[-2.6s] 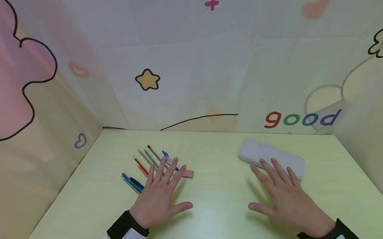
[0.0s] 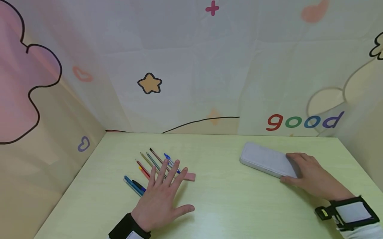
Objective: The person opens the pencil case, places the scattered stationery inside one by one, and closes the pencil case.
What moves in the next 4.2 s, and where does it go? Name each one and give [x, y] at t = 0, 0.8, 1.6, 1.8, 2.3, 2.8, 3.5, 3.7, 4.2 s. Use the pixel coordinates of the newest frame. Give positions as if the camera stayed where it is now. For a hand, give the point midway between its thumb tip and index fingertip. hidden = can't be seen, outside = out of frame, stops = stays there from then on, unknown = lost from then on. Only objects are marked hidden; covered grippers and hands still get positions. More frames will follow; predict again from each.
light gray pencil case: [272, 162] [265, 167] [253, 175] [250, 176] [242, 182] [235, 185] [232, 187] stops
right hand: [280, 164] [274, 168] [262, 174] [259, 176] [253, 180] [247, 184] stops

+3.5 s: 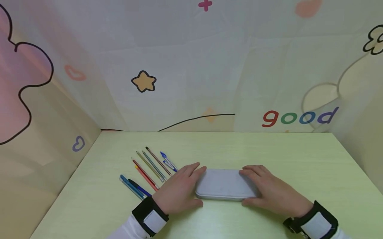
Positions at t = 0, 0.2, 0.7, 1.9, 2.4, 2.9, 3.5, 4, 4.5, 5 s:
light gray pencil case: [228, 184] [228, 184] [227, 184] [228, 185] [228, 184] [229, 184] [229, 184] [229, 182] [228, 176] [229, 174]
left hand: [205, 180] [207, 179] [207, 180] [206, 181] [206, 180] [205, 178] [198, 180] [199, 188] stops
right hand: [240, 182] [240, 182] [241, 182] [241, 182] [243, 180] [246, 175] [249, 169] [252, 162] [253, 153] [253, 151]

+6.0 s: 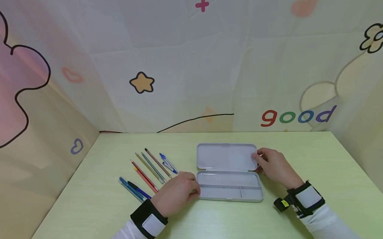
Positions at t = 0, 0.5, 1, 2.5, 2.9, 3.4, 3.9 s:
left hand: [200, 190] [201, 190] [199, 185] [136, 187] stops
right hand: [251, 155] [254, 163] [256, 177] [255, 179] stops

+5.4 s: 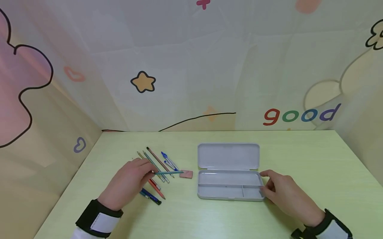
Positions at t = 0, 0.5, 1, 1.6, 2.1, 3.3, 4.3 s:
teal pencil: [162, 173] [175, 169] [187, 167] [203, 167] [216, 168] [231, 173] [231, 175]
left hand: [161, 172] [171, 169] [182, 167] [197, 166] [208, 166] [223, 171] [223, 170]

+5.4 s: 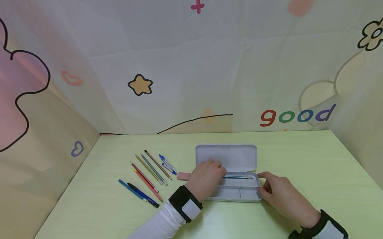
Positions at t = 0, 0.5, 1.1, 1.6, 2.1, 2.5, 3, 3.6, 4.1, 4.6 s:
left hand: [220, 172] [216, 172] [204, 170] [190, 173] [174, 175] [158, 178] [141, 183] [139, 186] stops

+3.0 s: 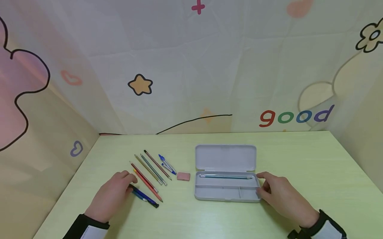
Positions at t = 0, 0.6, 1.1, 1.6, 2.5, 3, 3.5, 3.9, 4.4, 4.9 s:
blue pen with white tip: [134, 193] [134, 191] [135, 191] [134, 191] [133, 190] [135, 188] [140, 183] [146, 178] [155, 175] [163, 171]
left hand: [141, 183] [138, 186] [138, 187] [138, 187] [136, 187] [138, 185] [142, 181] [148, 177] [155, 173] [163, 170]

